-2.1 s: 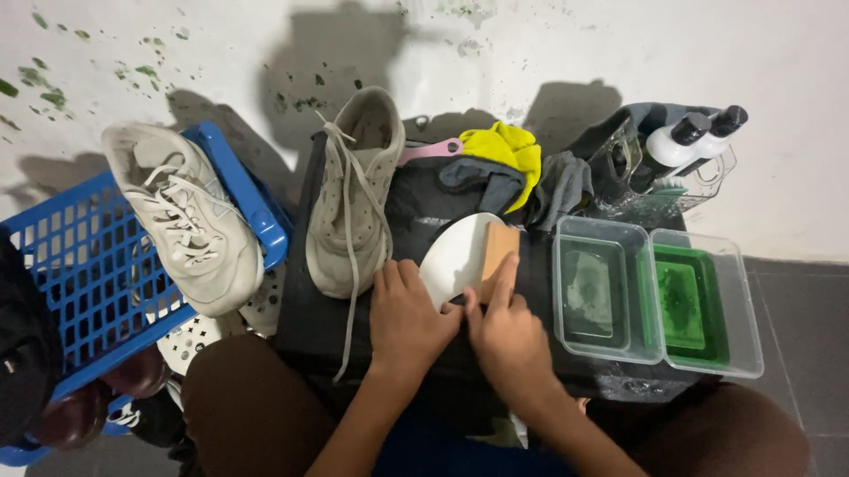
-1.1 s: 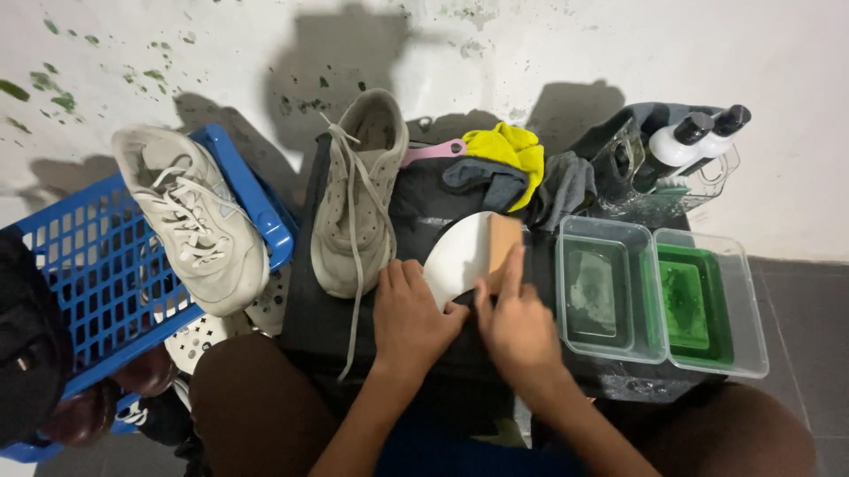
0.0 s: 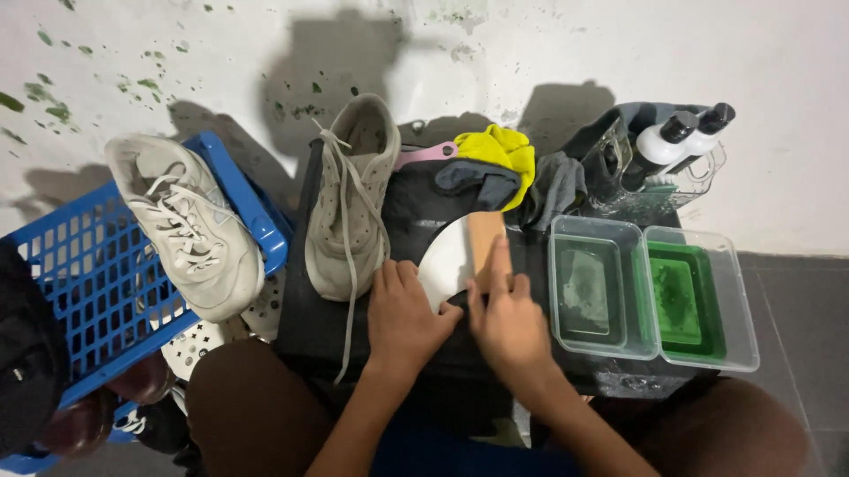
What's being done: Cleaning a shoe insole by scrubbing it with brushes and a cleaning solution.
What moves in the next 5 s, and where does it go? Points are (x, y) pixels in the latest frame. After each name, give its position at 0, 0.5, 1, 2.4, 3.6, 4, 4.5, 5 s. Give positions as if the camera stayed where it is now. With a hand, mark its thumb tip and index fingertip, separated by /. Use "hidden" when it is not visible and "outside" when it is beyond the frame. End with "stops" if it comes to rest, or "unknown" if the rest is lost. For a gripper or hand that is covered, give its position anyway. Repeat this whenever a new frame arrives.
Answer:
wooden scrub brush: (490, 249) (487, 244) (474, 252) (508, 252) (507, 249) (502, 255) (498, 248) (481, 251)
right hand: (469, 286)/(501, 240) (473, 278)/(499, 234) (462, 294)/(489, 242) (476, 287)/(523, 246) (481, 280)/(524, 244) (471, 290)/(518, 251) (475, 282)/(511, 243) (466, 291)/(491, 247)

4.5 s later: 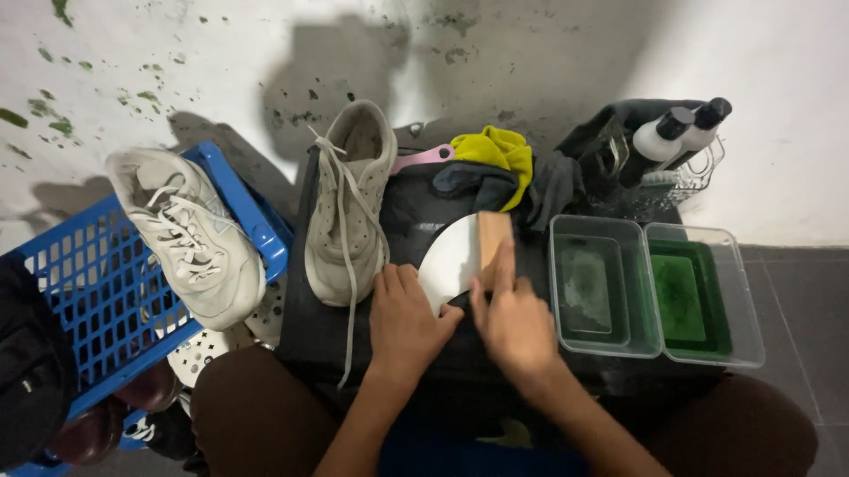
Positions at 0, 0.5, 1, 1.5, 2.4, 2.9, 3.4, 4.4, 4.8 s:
wooden scrub brush: (495, 249) (477, 253) (486, 244) (488, 263) (487, 267) (497, 262) (500, 253) (477, 246) (455, 253)
right hand: (473, 284)/(508, 243) (463, 293)/(487, 248) (468, 279)/(496, 236) (456, 300)/(503, 263) (457, 304)/(498, 264) (466, 299)/(510, 265) (473, 286)/(511, 249) (465, 285)/(486, 237) (456, 291)/(469, 244)

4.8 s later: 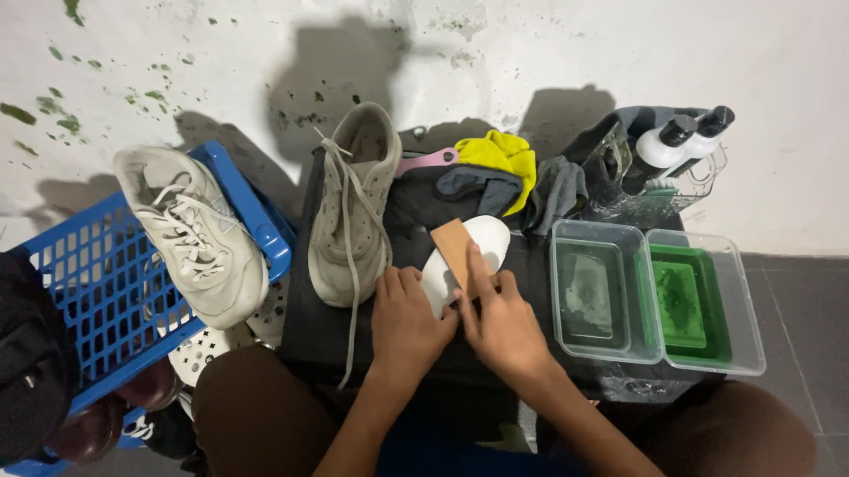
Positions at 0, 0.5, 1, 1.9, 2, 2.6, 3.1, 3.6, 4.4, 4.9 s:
wooden scrub brush: (459, 256) (479, 246) (459, 255) (459, 259) (473, 253) (489, 257) (509, 257) (487, 273) (497, 267) (511, 249)
right hand: (459, 294)/(473, 247) (475, 285)/(492, 236) (465, 292)/(471, 248) (460, 299)/(474, 252) (465, 291)/(489, 245) (468, 294)/(503, 247) (475, 288)/(528, 243) (453, 303)/(502, 260) (465, 299)/(512, 254) (484, 281)/(526, 238)

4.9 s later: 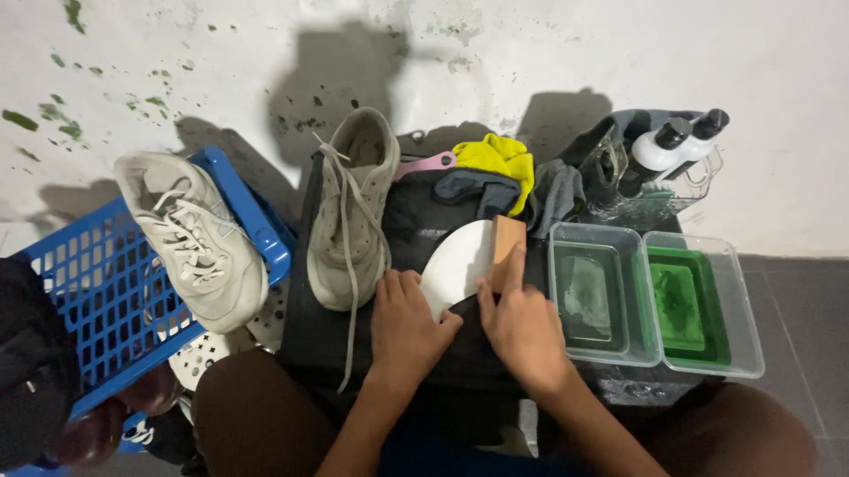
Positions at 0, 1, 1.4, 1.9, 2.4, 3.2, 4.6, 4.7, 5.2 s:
white shoe insole: (446, 278) (445, 278) (445, 280) (443, 278) (441, 278) (441, 281) (448, 280) (441, 256) (424, 265)
wooden scrub brush: (507, 253) (489, 266) (487, 270) (483, 261) (463, 258) (449, 271) (503, 235) (503, 236) (494, 245)
left hand: (446, 314)/(419, 284) (445, 313)/(418, 284) (445, 312)/(418, 286) (444, 313)/(417, 283) (442, 314)/(417, 285) (445, 313)/(416, 284) (446, 275)/(442, 273) (437, 256)/(432, 252) (522, 344)/(509, 356)
right hand: (481, 285)/(522, 242) (463, 304)/(504, 257) (461, 309)/(502, 260) (472, 305)/(497, 252) (462, 298)/(476, 246) (459, 312)/(460, 259) (522, 261)/(507, 297) (528, 264)/(506, 289) (506, 271)/(505, 263)

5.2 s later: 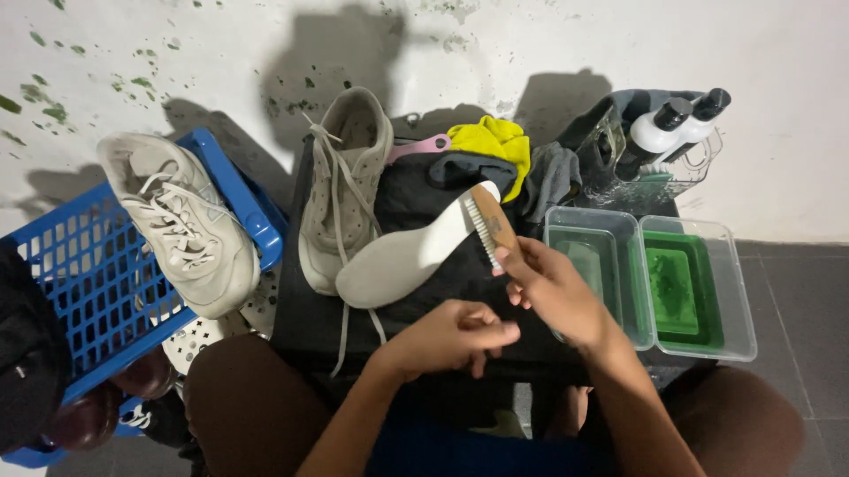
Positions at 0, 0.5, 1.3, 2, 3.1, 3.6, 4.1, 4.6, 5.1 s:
white shoe insole: (418, 249) (425, 258) (431, 262) (429, 261) (430, 263) (427, 278) stops
wooden scrub brush: (490, 228) (474, 240) (465, 264) (464, 261) (460, 254) (461, 261) (465, 267) (479, 248) (483, 244)
left hand: (517, 328)/(504, 340) (430, 290)/(408, 248) (439, 293)/(415, 257) (440, 289)/(416, 256) (440, 295)/(410, 251) (445, 305)/(409, 266) (438, 301)/(411, 264) (433, 315)/(411, 267) (431, 316)/(411, 273)
right hand: (502, 254)/(501, 246) (478, 272)/(505, 223) (469, 308)/(477, 258) (473, 302)/(477, 248) (464, 295)/(476, 240) (454, 299)/(470, 242) (435, 309)/(479, 252) (446, 285)/(491, 240) (454, 278)/(495, 237)

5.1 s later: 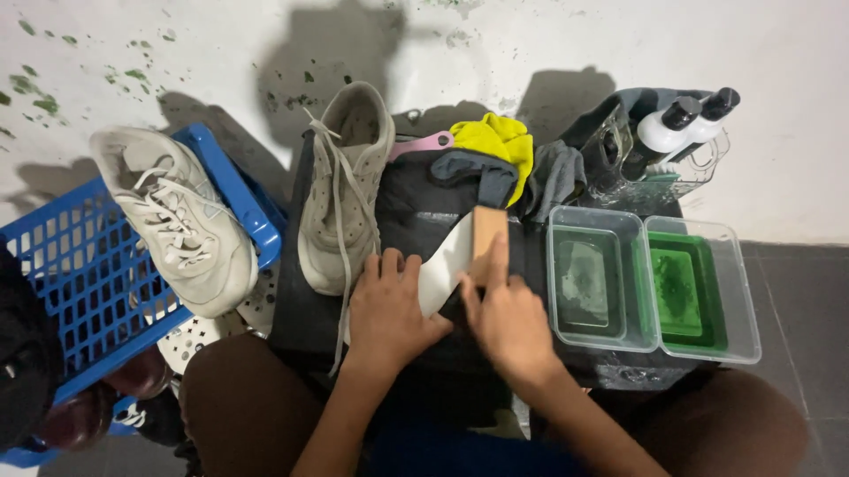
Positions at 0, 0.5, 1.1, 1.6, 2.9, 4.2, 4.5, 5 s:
wooden scrub brush: (488, 245) (479, 254) (466, 255) (486, 237) (478, 249) (473, 266) (476, 273) (465, 288)
left hand: (434, 318)/(414, 274) (433, 319)/(413, 275) (432, 318)/(412, 273) (434, 319)/(412, 273) (433, 319)/(413, 275) (452, 307)/(412, 274) (447, 312)/(413, 272) (441, 317)/(412, 269)
right hand: (458, 280)/(500, 239) (453, 292)/(492, 243) (453, 296)/(475, 241) (476, 275)/(500, 224) (464, 291)/(489, 238) (452, 308)/(486, 254) (458, 310)/(487, 262) (443, 327)/(476, 280)

